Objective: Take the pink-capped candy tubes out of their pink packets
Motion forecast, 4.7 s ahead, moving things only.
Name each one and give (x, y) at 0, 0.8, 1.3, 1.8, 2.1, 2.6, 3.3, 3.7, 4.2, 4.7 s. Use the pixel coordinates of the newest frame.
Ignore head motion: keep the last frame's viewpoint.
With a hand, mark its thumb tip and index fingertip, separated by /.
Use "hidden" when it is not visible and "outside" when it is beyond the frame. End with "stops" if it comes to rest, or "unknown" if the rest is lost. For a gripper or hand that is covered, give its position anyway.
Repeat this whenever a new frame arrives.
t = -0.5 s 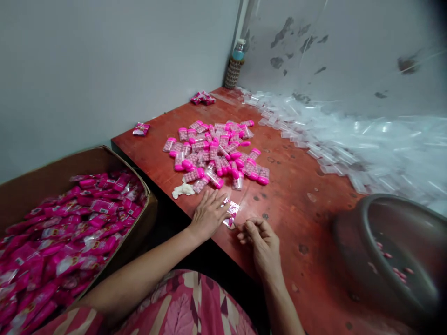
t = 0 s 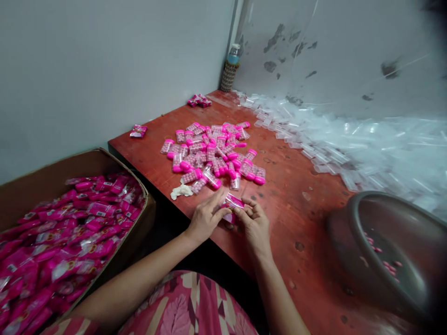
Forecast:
pink printed packet: (234, 202) (223, 206) (211, 205) (209, 201) (212, 199) (219, 193) (217, 194) (187, 194) hidden hidden
pink-capped candy tube: (256, 176) (256, 176) (256, 174) (265, 186) (229, 212) (223, 213) (221, 214) (193, 200) hidden hidden
left hand: (229, 210)/(229, 193) (219, 201)/(222, 207) (214, 202)/(213, 206) (204, 190)/(204, 192) (207, 189)/(206, 191) (217, 192)/(218, 200) (223, 203)/(224, 208) (188, 207)/(194, 208) (235, 217)/(235, 207) (232, 212)/(231, 199)
right hand: (237, 207)/(241, 200) (233, 204)/(236, 200) (269, 178)/(259, 170) (259, 194)/(265, 193) (226, 218)/(227, 222) (220, 217)/(219, 225) (227, 221)/(227, 214) (224, 216)/(228, 213) (252, 215)/(251, 218) (241, 206)/(244, 201)

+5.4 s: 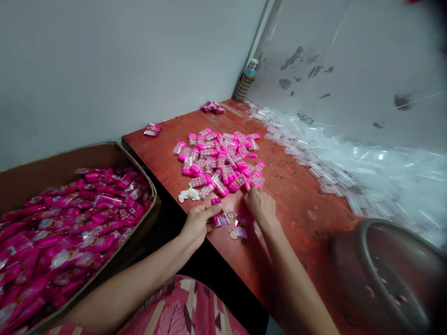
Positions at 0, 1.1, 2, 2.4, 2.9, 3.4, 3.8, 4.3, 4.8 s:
pink printed packet: (219, 214) (231, 207) (232, 201) (239, 204) (239, 210) (237, 211) (233, 214) hidden hidden
pink-capped candy tube: (247, 190) (241, 225) (241, 224) (240, 227) (242, 230) (239, 230) (235, 231) hidden hidden
left hand: (223, 206)/(219, 211) (225, 200)/(225, 202) (237, 206)/(235, 207) (245, 218)/(242, 224) (248, 225)/(246, 234) (245, 229)/(245, 236) (242, 227)/(239, 234) (188, 215)/(194, 204) (242, 226)/(246, 220)
right hand: (247, 193)/(251, 194) (240, 234)/(234, 234) (240, 233)/(234, 234) (239, 233)/(234, 236) (240, 234)/(236, 239) (238, 235)/(233, 241) (239, 237)/(238, 234) (261, 225)/(260, 229) (262, 227)/(262, 224)

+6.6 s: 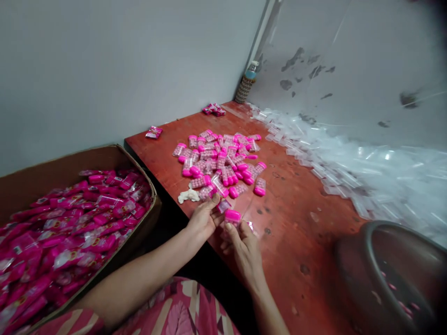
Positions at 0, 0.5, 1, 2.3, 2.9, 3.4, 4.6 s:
pink printed packet: (223, 204) (232, 204) (238, 203) hidden hidden hidden hidden
pink printed packet: (249, 227) (249, 227) (249, 227) (252, 234) (255, 229) (238, 220) (245, 206)
pink-capped candy tube: (260, 187) (260, 187) (260, 187) (260, 187) (260, 187) (261, 187) (244, 226)
left hand: (219, 196)/(219, 198) (231, 202)/(231, 209) (241, 216)/(240, 223) (251, 236)/(256, 229) (250, 231)/(251, 219) (237, 216)/(236, 224) (246, 216)/(243, 220)
right hand: (229, 225)/(229, 228) (232, 226)/(230, 230) (235, 228)/(233, 234) (267, 232)/(265, 231) (257, 221)/(259, 216) (269, 189)/(258, 181) (242, 234)/(236, 236)

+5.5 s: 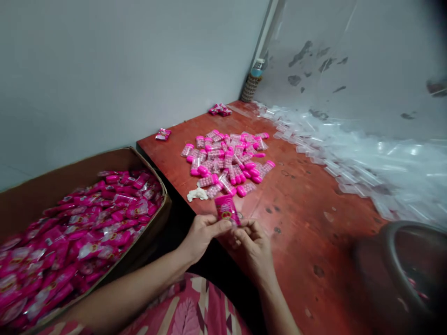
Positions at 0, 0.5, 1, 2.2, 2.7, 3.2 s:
stack of pink packets: (163, 135) (163, 135) (166, 135) hidden hidden (232, 216)
left hand: (226, 219)/(227, 225) (156, 155)/(157, 151) (167, 132)/(163, 132) unknown

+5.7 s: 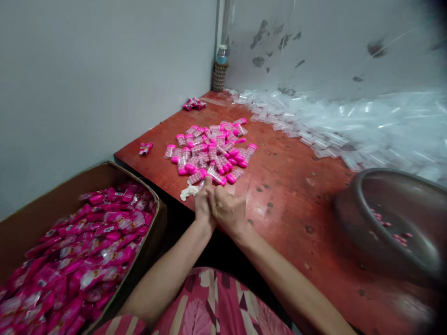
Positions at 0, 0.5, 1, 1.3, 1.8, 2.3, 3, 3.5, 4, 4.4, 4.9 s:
stack of pink packets: hidden hidden (208, 205) (239, 210) (244, 216) (246, 210) (244, 208) (226, 204) stops
right hand: (210, 192)/(216, 197) (201, 199)/(209, 201) (209, 192)/(213, 198) (243, 189)/(244, 203) (234, 200)/(239, 195) (262, 205)/(259, 203) (249, 223)/(250, 204) (232, 219)/(235, 198) (237, 215)/(237, 199) (241, 204)/(242, 193) (235, 202)/(236, 195)

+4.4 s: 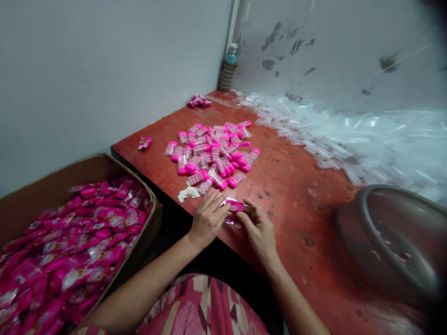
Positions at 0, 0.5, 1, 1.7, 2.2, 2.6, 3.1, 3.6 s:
pink printed packet: (234, 206) (228, 213) (219, 213) (206, 200) (222, 196) (227, 194) (231, 197) (229, 200)
pink-capped candy tube: (237, 180) (237, 180) (232, 181) (245, 190) (232, 212) (233, 212) (234, 216) (234, 218)
left hand: (228, 213)/(235, 205) (210, 211)/(219, 227) (216, 209)/(217, 218) (206, 193)/(207, 197) (218, 192)/(218, 194) (228, 197)/(229, 201) (238, 206)/(239, 211) (236, 209)/(237, 214)
right hand: (242, 212)/(244, 200) (236, 210)/(237, 202) (238, 186)/(231, 179) (242, 196)/(243, 200) (230, 220)/(230, 217) (232, 220)/(230, 220) (234, 221)/(233, 221) (236, 224)/(236, 219)

